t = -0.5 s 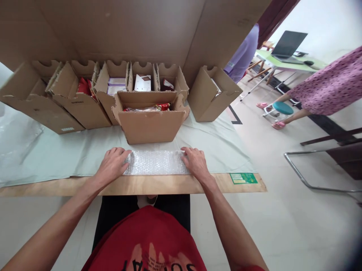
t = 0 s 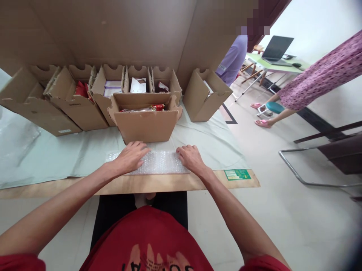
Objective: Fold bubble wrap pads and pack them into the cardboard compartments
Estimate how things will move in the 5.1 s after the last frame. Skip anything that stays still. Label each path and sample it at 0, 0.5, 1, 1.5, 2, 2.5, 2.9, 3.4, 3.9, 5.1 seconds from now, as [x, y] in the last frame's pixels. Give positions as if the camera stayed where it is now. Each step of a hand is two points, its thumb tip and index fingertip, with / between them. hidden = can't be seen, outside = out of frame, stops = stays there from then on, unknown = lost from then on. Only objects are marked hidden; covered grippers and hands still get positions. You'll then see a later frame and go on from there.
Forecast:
clear bubble wrap sheet: [154, 161] [158, 162] [154, 163] [146, 177] [147, 177] [145, 176] [143, 172] [147, 173] [145, 171] [145, 174]
left hand: [142, 161]/[150, 153] [154, 161]/[162, 153] [119, 164]/[114, 166] [116, 208]/[121, 193] [134, 183]/[136, 170] [105, 174]/[99, 178] [101, 170]/[98, 172] [103, 163]/[104, 163] [94, 164]/[105, 162] [102, 167]/[104, 166]
right hand: [180, 154]/[177, 153] [180, 153]/[178, 156] [193, 162]/[186, 160] [191, 192]/[182, 188] [160, 174]/[158, 163] [181, 161]/[184, 161] [185, 159]/[187, 155] [186, 160]/[188, 161] [191, 166]/[182, 164] [183, 165]/[183, 166]

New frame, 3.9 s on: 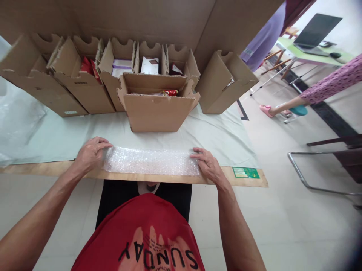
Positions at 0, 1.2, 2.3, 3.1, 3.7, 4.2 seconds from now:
clear bubble wrap sheet: [152, 161] [151, 164] [114, 163] [110, 140] [115, 140] [118, 140]
left hand: [101, 149]/[112, 148] [108, 153]/[111, 153] [115, 162]/[125, 158] [107, 152]/[103, 140] [109, 152]/[105, 140] [110, 151]/[106, 139]
right hand: [200, 160]/[190, 157] [191, 158]/[191, 160] [118, 204]/[113, 197] [119, 144]/[122, 136] [126, 150]/[126, 142] [132, 149]/[130, 140]

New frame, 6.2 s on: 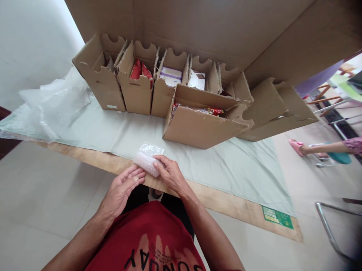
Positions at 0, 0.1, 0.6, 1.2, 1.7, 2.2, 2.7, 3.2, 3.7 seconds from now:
clear bubble wrap sheet: [148, 160] [145, 164] [150, 172] [161, 165] [169, 177] [189, 168] [242, 111] [212, 136] [192, 179]
cardboard box with red and yellow snack bag: [204, 120] [204, 120] [204, 120] [204, 120] [204, 120] [204, 120] [206, 118] [206, 117] [214, 111]
left hand: [140, 173]/[139, 165] [144, 173]/[144, 163] [151, 173]/[149, 165] [168, 175]/[165, 163] [173, 177]/[178, 167] [192, 162]/[205, 149] [193, 133]/[205, 128] [188, 137]/[204, 130] [187, 131]/[204, 114]
right hand: [154, 163]/[148, 158] [151, 165]/[145, 163] [171, 166]/[159, 165] [175, 171]/[172, 168] [183, 179]/[178, 166] [223, 163]/[216, 157] [282, 94]/[281, 92] [233, 124]/[224, 124] [238, 120]/[229, 117]

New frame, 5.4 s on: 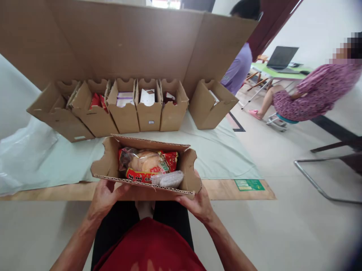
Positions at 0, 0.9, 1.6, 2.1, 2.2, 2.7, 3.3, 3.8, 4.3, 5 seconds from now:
cardboard box with red and yellow snack bag: [146, 170] [164, 163] [226, 142] [207, 123] [205, 116] [200, 112] [196, 105] stops
clear bubble wrap sheet: hidden hidden hidden hidden hidden hidden hidden hidden [18, 160] [72, 160]
left hand: [131, 180]/[124, 166] [145, 170]/[141, 162] [167, 172]/[167, 157] [167, 174]/[172, 165] [167, 173]/[172, 165] [168, 173]/[172, 167] [169, 174]/[173, 166] [92, 161]/[94, 155] [9, 166]/[3, 171] [85, 162]/[86, 166]

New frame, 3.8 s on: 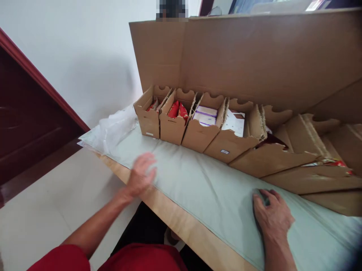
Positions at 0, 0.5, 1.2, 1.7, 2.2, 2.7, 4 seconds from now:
clear bubble wrap sheet: hidden hidden [149, 175] [168, 173] [218, 181] [221, 184] [212, 193]
clear bubble wrap sheet: hidden [110, 136] [138, 156] [141, 152] [143, 148] [147, 150] [147, 150]
left hand: [153, 169]/[156, 163] [106, 140]/[103, 142] [148, 167]/[146, 169] unknown
right hand: [255, 194]/[255, 189] [256, 192]/[255, 188] [153, 206]/[162, 181] [188, 179]/[184, 180] [273, 210]/[257, 204] [251, 225]/[252, 205] [246, 220]/[248, 229]

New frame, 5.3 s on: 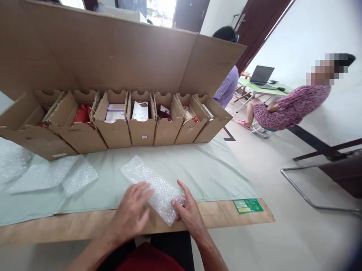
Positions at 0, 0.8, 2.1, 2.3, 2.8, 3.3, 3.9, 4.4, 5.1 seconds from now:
clear bubble wrap sheet: [154, 189] [148, 180] [148, 187] [147, 192] [150, 187] [160, 190] [184, 163] [197, 171] [294, 190]
cardboard box with dark red packet: [166, 120] [166, 120] [166, 120] [166, 120] [166, 120] [166, 120] [166, 120] [171, 122] [206, 169]
left hand: [142, 203]/[153, 187] [141, 188]/[140, 176] [140, 186]/[140, 179] [140, 185]/[140, 178] [145, 187]/[141, 178] [153, 195]/[157, 195] [164, 154]/[166, 148] [168, 132]/[172, 132] [204, 146]/[208, 144]
right hand: [171, 199]/[177, 181] [152, 198]/[148, 186] [153, 184]/[153, 172] [151, 186]/[150, 176] [152, 184]/[158, 186] [166, 195]/[157, 182] [190, 160]/[188, 161] [205, 167]/[206, 171] [312, 194]/[312, 192]

